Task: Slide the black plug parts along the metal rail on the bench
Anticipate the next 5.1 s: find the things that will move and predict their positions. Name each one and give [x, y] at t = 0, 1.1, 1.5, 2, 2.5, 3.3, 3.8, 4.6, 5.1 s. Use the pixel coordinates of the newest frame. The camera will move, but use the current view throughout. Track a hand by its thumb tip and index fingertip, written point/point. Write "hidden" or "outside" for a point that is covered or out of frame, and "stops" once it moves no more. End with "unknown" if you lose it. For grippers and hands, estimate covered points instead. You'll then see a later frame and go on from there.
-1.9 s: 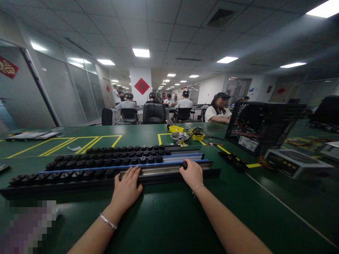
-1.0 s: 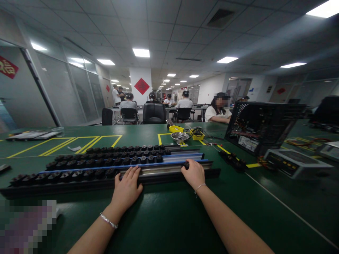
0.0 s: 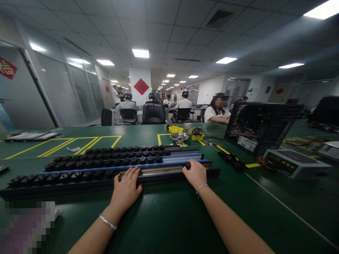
right hand: [186, 167]/[187, 163] [188, 167]/[188, 163] [188, 167]/[188, 162] [189, 167]/[189, 161] [189, 167]/[190, 161] [190, 167]/[192, 163] [190, 167]/[192, 163] [191, 167]/[194, 162] [192, 167]/[195, 162]

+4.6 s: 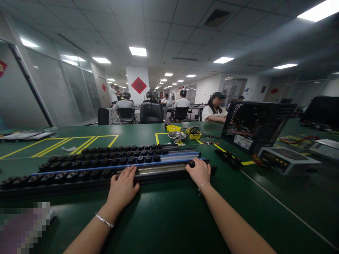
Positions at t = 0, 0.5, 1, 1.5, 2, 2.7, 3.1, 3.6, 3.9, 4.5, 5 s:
black round plug part: [192, 164] [192, 163] [193, 163] [194, 163] [195, 163] [197, 163] [197, 163] [199, 163] stops
right hand: [189, 165]/[191, 160] [189, 165]/[192, 161] [191, 165]/[192, 161] [191, 165]/[193, 161] [192, 165]/[194, 161] [194, 164]/[196, 161] [195, 164]/[196, 160] [196, 165]/[199, 160] stops

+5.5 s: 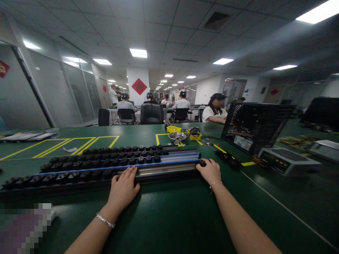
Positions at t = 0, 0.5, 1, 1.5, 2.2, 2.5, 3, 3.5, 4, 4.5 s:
black round plug part: [203, 164] [204, 163] [205, 163] [206, 163] [208, 162] [209, 162] [210, 162] [212, 162] [213, 162] [214, 162]
right hand: [199, 165]/[201, 160] [200, 164]/[202, 160] [202, 164]/[204, 160] [204, 164]/[205, 159] [205, 164]/[208, 158] [206, 164]/[209, 158] [207, 163]/[210, 157] [207, 163]/[212, 158] [210, 163]/[212, 160] [210, 163]/[213, 160]

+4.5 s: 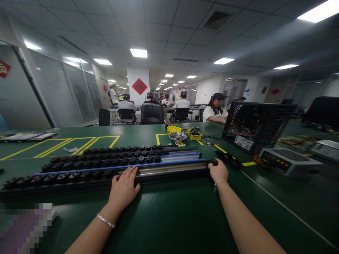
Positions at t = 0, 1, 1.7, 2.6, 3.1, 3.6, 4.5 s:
black round plug part: [215, 162] [217, 163] [219, 162] [231, 167] [239, 170] [240, 173] [240, 173]
black round plug part: [108, 174] [108, 174] [108, 174] [108, 174] [112, 173] [117, 172] [115, 172]
left hand: [136, 182]/[137, 168] [137, 182]/[137, 168] [136, 182]/[137, 169] [137, 177]/[137, 170] [126, 173]/[122, 168] [119, 173]/[116, 167] [115, 172]/[112, 166]
right hand: [211, 163]/[213, 160] [214, 163]/[216, 160] [216, 163]/[218, 160] [239, 174]/[248, 175] [236, 167]/[244, 162] [198, 164]/[195, 161] [199, 164]/[195, 161]

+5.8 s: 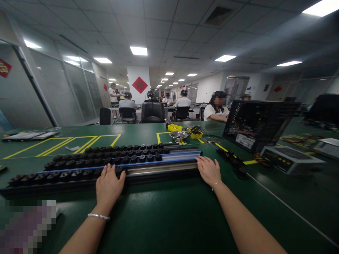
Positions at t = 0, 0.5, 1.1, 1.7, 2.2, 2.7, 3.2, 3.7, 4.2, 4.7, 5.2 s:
black round plug part: [119, 171] [120, 171] [121, 172] [122, 171] [123, 171] [123, 171] [124, 170] [125, 170] [127, 170] stops
left hand: [123, 171]/[113, 166] [123, 172]/[115, 167] [124, 172]/[117, 167] [124, 173]/[118, 166] [125, 173]/[119, 166] [125, 173]/[120, 166] [125, 172]/[120, 166] [127, 173]/[122, 166] [128, 173]/[123, 166] stops

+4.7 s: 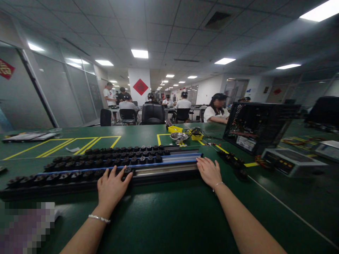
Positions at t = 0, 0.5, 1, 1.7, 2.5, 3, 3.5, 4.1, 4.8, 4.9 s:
black round plug part: [128, 171] [129, 170] [130, 171] [131, 170] [132, 170] [134, 170] [134, 170] [135, 170] stops
left hand: [130, 175]/[124, 167] [130, 175]/[125, 167] [129, 175]/[126, 170] [129, 175]/[127, 170] [131, 176]/[128, 170] [132, 176]/[129, 170] [133, 176]/[130, 170] [134, 176]/[130, 169] [135, 176]/[132, 174] [135, 176]/[133, 174]

